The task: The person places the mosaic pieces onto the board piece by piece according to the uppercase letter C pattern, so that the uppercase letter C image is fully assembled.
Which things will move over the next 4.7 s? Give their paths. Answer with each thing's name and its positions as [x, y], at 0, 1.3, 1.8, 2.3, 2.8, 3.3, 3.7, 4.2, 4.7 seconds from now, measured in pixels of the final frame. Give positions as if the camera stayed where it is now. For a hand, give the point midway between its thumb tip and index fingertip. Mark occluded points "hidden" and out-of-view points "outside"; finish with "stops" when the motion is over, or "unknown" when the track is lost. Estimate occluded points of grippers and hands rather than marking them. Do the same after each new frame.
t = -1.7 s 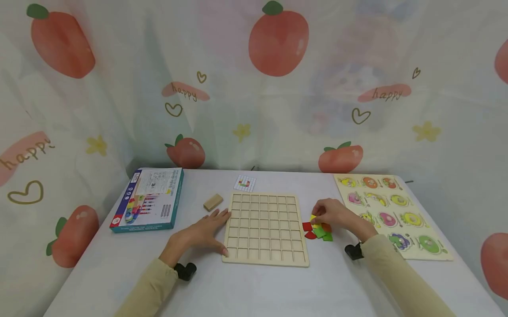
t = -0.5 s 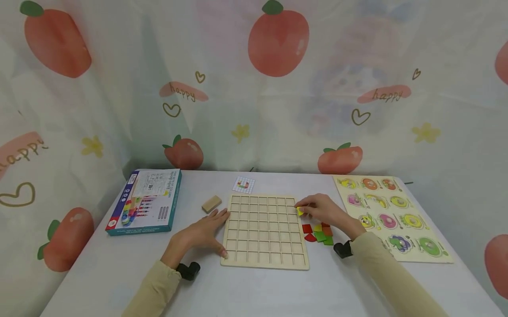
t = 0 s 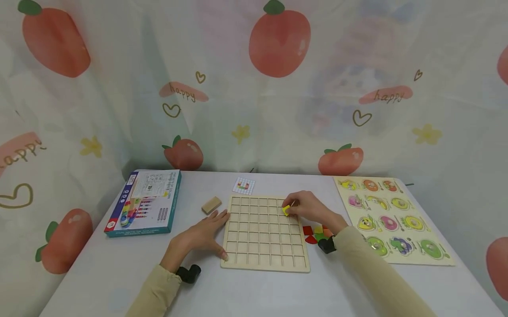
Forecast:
yellow mosaic piece: [286, 210] [272, 210] stops
red square piece: [308, 230] [308, 230] [308, 230] [308, 230] [307, 230] [306, 227] [296, 221] [285, 212] [273, 209]
right hand: [293, 209] [283, 207] [304, 214] [317, 224] [316, 229] [315, 224] [304, 216] [294, 209] [283, 207]

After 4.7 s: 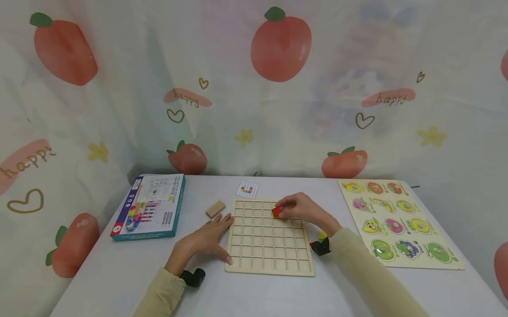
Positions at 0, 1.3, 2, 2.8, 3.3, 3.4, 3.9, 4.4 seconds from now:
yellow quarter-circle piece: [322, 235] [322, 235] [322, 235] [323, 235] [323, 235] [323, 234] [312, 226] [295, 219]
right hand: [287, 211] [283, 209] [308, 222] [331, 233] [330, 236] [330, 235] [319, 225] [303, 216]

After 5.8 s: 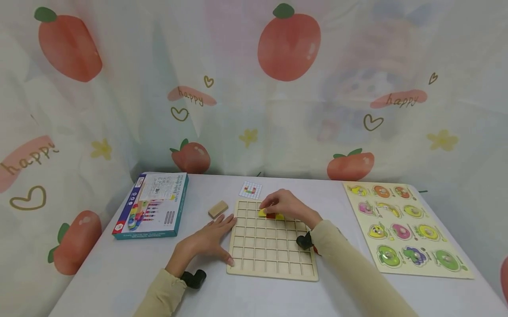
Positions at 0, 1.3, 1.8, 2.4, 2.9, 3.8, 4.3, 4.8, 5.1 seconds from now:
green square piece: [329, 251] [329, 251] [329, 251] [329, 251] [327, 250] [316, 239] [292, 229] [280, 225] [273, 223]
right hand: [271, 210] [290, 215] [307, 224] [327, 237] [332, 250] [320, 231] [302, 225] [290, 223] [283, 222]

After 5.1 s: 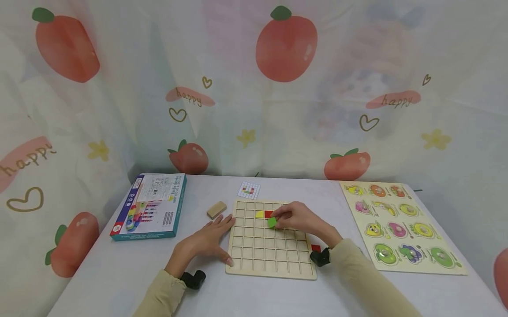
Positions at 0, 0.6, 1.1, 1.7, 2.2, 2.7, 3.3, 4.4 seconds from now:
green square piece: [271, 223] [261, 221] stops
green square piece: [336, 251] [336, 251] [336, 251] [336, 251] [336, 251] [336, 251] [337, 252] [306, 238]
right hand: [282, 221] [271, 219] [271, 220] [293, 224] [315, 235] [337, 245] [341, 251] [315, 234]

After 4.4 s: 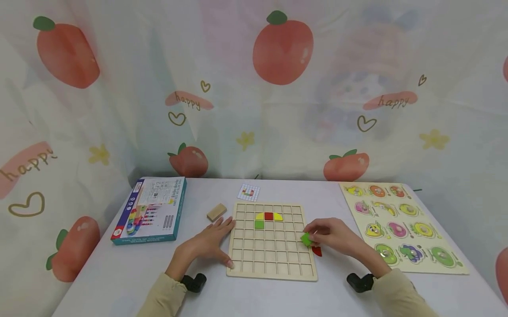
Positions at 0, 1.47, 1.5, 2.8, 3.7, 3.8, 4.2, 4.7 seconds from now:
green square piece: [306, 240] [263, 231] [263, 231] [259, 233] stops
right hand: [315, 235] [274, 231] [274, 231] [299, 224] [329, 222] [332, 223] [339, 227] [339, 230]

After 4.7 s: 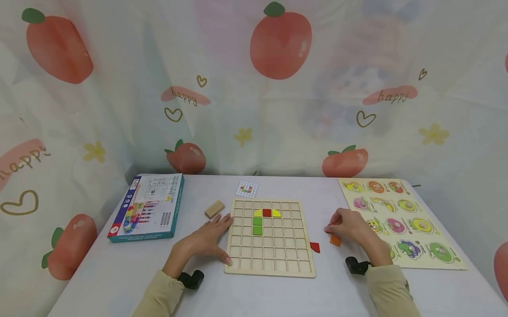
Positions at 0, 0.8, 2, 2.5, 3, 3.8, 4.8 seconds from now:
red quarter-circle piece: [328, 229] [311, 225] [269, 237] [259, 240] stops
right hand: [338, 227] [316, 221] [275, 232] [264, 235] [264, 240] [286, 234] [330, 232]

